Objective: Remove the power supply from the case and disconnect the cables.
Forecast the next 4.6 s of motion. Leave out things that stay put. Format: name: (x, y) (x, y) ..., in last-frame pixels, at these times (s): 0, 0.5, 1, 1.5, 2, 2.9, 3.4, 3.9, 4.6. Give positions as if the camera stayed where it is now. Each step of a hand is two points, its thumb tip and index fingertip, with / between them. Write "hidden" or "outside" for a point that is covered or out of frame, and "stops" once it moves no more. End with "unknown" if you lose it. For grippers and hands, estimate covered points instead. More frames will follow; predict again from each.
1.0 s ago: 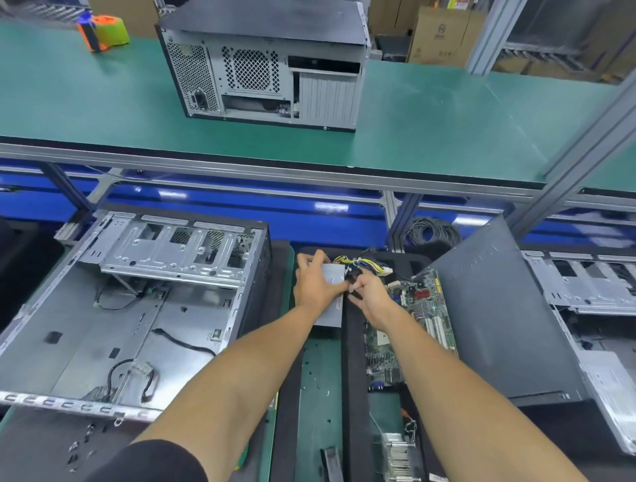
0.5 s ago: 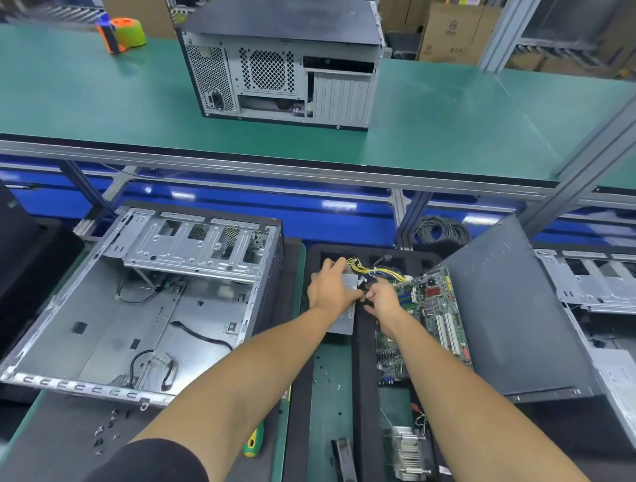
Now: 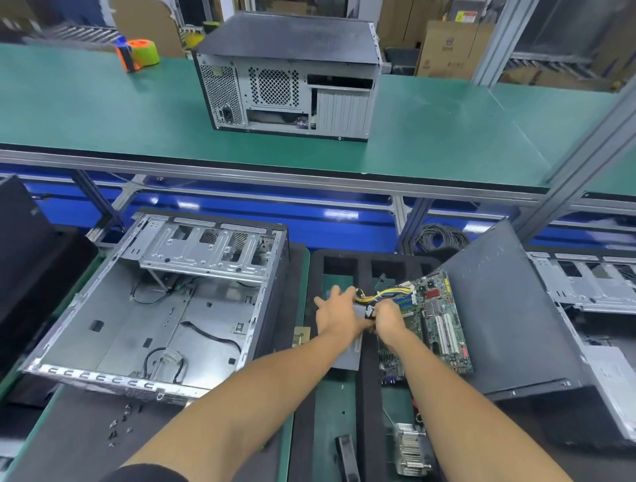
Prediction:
open metal computer case: (171, 301) (171, 301) (171, 301) (171, 301) (171, 301) (179, 316) (154, 323) stops
bunch of small screws: (121, 422) (121, 422) (121, 422) (121, 422) (121, 422) (121, 422) (121, 422) (121, 422) (137, 442)
left hand: (372, 322)/(354, 301) (368, 322)/(348, 311) (357, 314)/(342, 300) (346, 314)/(339, 294) (304, 290)/(313, 272) (87, 306)/(96, 269) (7, 347)/(37, 340) (129, 439)/(120, 407) (138, 443)/(137, 408)
right hand: (377, 316)/(375, 314) (372, 320)/(367, 315) (358, 320)/(368, 297) (346, 316)/(361, 300) (310, 300)/(309, 293) (253, 328)/(271, 312) (250, 320)/(257, 320) (159, 451)/(152, 439) (152, 456)/(150, 417)

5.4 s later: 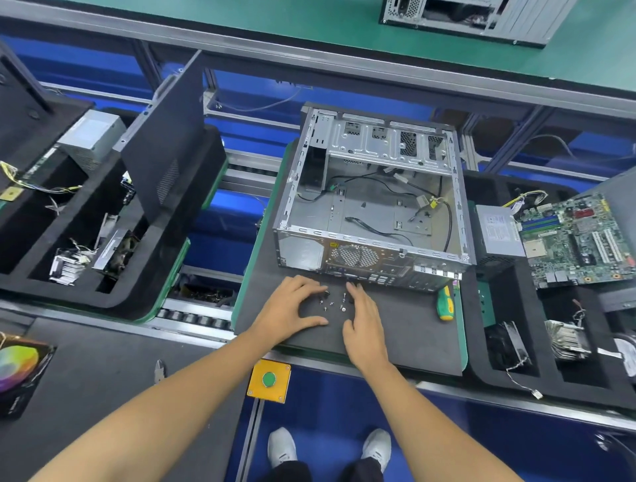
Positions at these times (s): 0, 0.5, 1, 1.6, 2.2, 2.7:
left hand: (328, 319)/(324, 286) (336, 302)/(331, 288) (333, 303)/(336, 289) (332, 310)/(331, 291) (333, 308)/(335, 299) (334, 303)/(332, 291)
right hand: (353, 324)/(349, 285) (358, 325)/(347, 284) (343, 311)/(341, 308) (339, 305)/(342, 305) (347, 296)/(346, 295) (365, 314)/(363, 306)

